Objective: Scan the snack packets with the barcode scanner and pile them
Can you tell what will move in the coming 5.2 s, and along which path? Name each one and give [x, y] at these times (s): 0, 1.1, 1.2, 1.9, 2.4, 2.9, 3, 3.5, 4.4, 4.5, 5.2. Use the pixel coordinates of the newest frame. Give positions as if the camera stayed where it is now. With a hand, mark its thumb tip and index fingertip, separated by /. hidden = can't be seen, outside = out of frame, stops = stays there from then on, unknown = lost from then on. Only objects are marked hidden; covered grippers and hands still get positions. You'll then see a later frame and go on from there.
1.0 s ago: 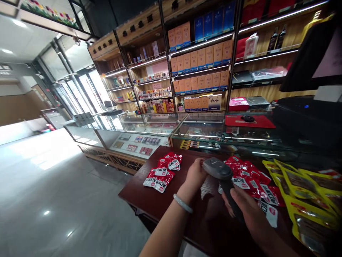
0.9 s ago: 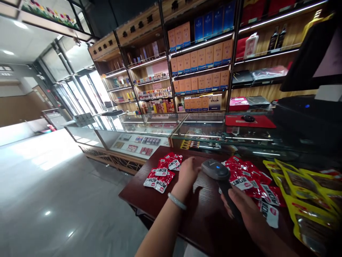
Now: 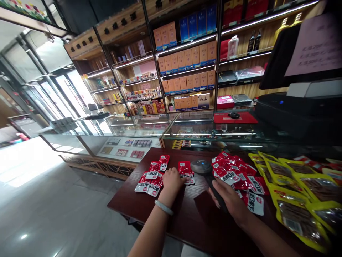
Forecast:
gray handheld barcode scanner: [208, 177] [221, 178] [221, 178] [225, 177] [213, 175] [206, 177] [206, 177] [205, 178] [211, 175] [205, 180] [209, 183]
red and white snack packet: [185, 171] [197, 173] [197, 173] [202, 166] [197, 171] hidden hidden hidden hidden hidden hidden
red and white snack packet: [156, 186] [156, 186] [156, 186] [156, 186] [156, 186] [156, 186] [156, 186] [156, 186] [156, 186] [156, 186] [184, 175]
red and white snack packet: hidden hidden hidden hidden [153, 170] [156, 166] [154, 164] [146, 164] stops
left hand: [187, 177]/[177, 173] [198, 170]/[191, 166] [197, 171]/[188, 168] [199, 174]/[194, 172] [188, 163]/[179, 155] [180, 168]/[176, 161] [175, 164]/[173, 159] [170, 170]/[163, 163] unknown
right hand: [212, 181]/[214, 191] [225, 182]/[224, 192] [225, 182]/[223, 191] [230, 182]/[229, 193] [218, 181]/[218, 191] [209, 181]/[211, 191] [209, 181]/[211, 193] [209, 182]/[209, 189] [214, 182]/[214, 192] [208, 185]/[208, 193] [215, 188]/[215, 199]

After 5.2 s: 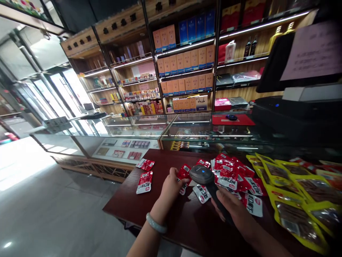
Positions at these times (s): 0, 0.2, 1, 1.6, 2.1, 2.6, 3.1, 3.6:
gray handheld barcode scanner: [209, 184] [217, 183] [169, 182] [179, 174] [208, 172] [201, 178] [211, 181] [218, 187]
red and white snack packet: [184, 176] [190, 172] [195, 170] [195, 170] hidden hidden hidden hidden
red and white snack packet: [145, 182] [145, 182] [143, 180] [159, 173] [185, 162] hidden hidden hidden
red and white snack packet: [145, 164] [145, 164] [145, 164] [145, 164] [145, 164] [144, 164] [168, 181] [191, 173]
left hand: [185, 180]/[178, 174] [188, 177]/[182, 171] [151, 182]/[144, 179] [162, 177]/[157, 176] [191, 170]/[186, 168] [157, 165]/[150, 160] [170, 184]/[165, 175] [191, 175]/[187, 170]
right hand: [215, 190]/[215, 201] [224, 189]/[223, 201] [172, 183]/[174, 191] [183, 178]/[182, 187] [214, 177]/[213, 190] [206, 183]/[206, 194] [216, 187]/[215, 198] [225, 194]/[224, 205]

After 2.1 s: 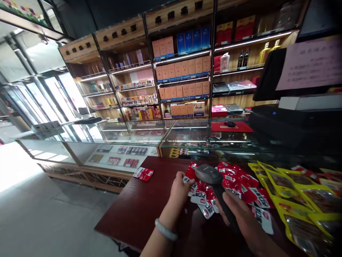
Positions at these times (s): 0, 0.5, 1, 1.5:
gray handheld barcode scanner: [215, 183] [207, 190] [218, 194] [228, 202]
red and white snack packet: [143, 173] [144, 173] [170, 193] [195, 184]
left hand: [194, 181]/[189, 178] [157, 175]/[149, 168] [171, 196]/[166, 185] [195, 185]/[190, 180]
right hand: [223, 190]/[222, 205] [213, 197]/[213, 210] [225, 201]/[224, 213] [236, 211]/[235, 223]

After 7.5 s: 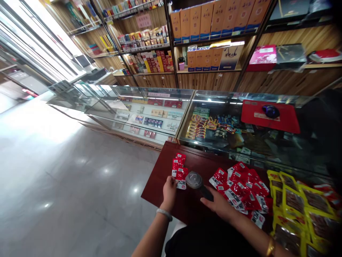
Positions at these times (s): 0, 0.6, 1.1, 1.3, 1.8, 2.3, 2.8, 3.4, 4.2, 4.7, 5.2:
gray handheld barcode scanner: [198, 184] [220, 186] [223, 184] [224, 184] [199, 183] [212, 182] [236, 189] [235, 190] [196, 195] [210, 189] [239, 189]
red and white snack packet: [182, 178] [173, 174] [173, 174] [173, 174] [173, 174] hidden hidden hidden hidden hidden hidden
red and white snack packet: hidden [224, 174] [219, 175] [205, 171] [179, 179] [174, 178] [175, 185] [175, 185] hidden hidden hidden
red and white snack packet: hidden hidden hidden hidden hidden hidden [217, 196] [209, 188] [173, 187] [171, 184] [171, 191]
left hand: [177, 181]/[174, 182] [193, 177]/[191, 175] [212, 180]/[211, 177] [203, 178]/[201, 175] [179, 184]/[177, 183] [176, 183]/[168, 176] [218, 204]/[214, 191] [208, 189]/[204, 187] [175, 192]/[172, 189] [177, 190]/[170, 186] [222, 203]/[217, 195]
right hand: [201, 198]/[199, 187] [220, 199]/[218, 192] unknown

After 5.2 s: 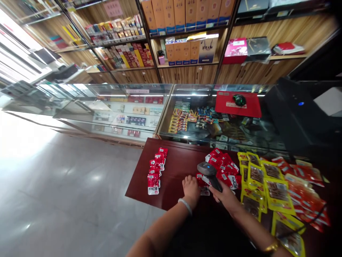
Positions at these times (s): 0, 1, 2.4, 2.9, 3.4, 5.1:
gray handheld barcode scanner: [209, 173] [188, 171] [224, 163] [210, 168] hidden [186, 164]
red and white snack packet: [203, 185] [177, 170] [153, 185] stops
red and white snack packet: hidden hidden [212, 180] [195, 174] [177, 165] [170, 157]
left hand: [200, 188]/[196, 182] [178, 174]/[173, 171] [213, 173]/[205, 166] [191, 167]/[191, 166] [170, 159]/[172, 158] [178, 166]/[177, 164]
right hand: [208, 185]/[209, 182] [188, 182]/[188, 175] [220, 173]/[221, 175] [209, 179]/[210, 179] unknown

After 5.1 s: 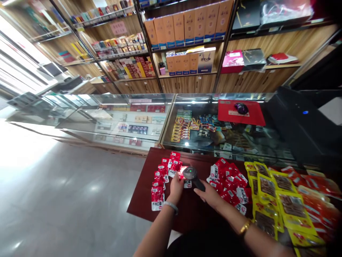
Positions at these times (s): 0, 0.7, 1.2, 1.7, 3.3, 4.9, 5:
gray handheld barcode scanner: [193, 176] [214, 182] [232, 186] hidden hidden [238, 203] [239, 205]
red and white snack packet: [185, 177] [175, 178] [175, 178] [175, 178] [175, 178] hidden hidden
red and white snack packet: [215, 171] [215, 171] [213, 171] [182, 181] [168, 183] hidden hidden
red and white snack packet: hidden hidden hidden hidden [204, 190] [173, 187] [173, 187]
left hand: [183, 178]/[183, 176] [199, 178]/[200, 174] [208, 170]/[207, 170] [180, 183]/[177, 189] [200, 186]/[198, 188] [226, 215]/[217, 195] [225, 214]/[217, 198]
right hand: [193, 188]/[192, 182] [213, 194]/[213, 192] [232, 198]/[229, 191] unknown

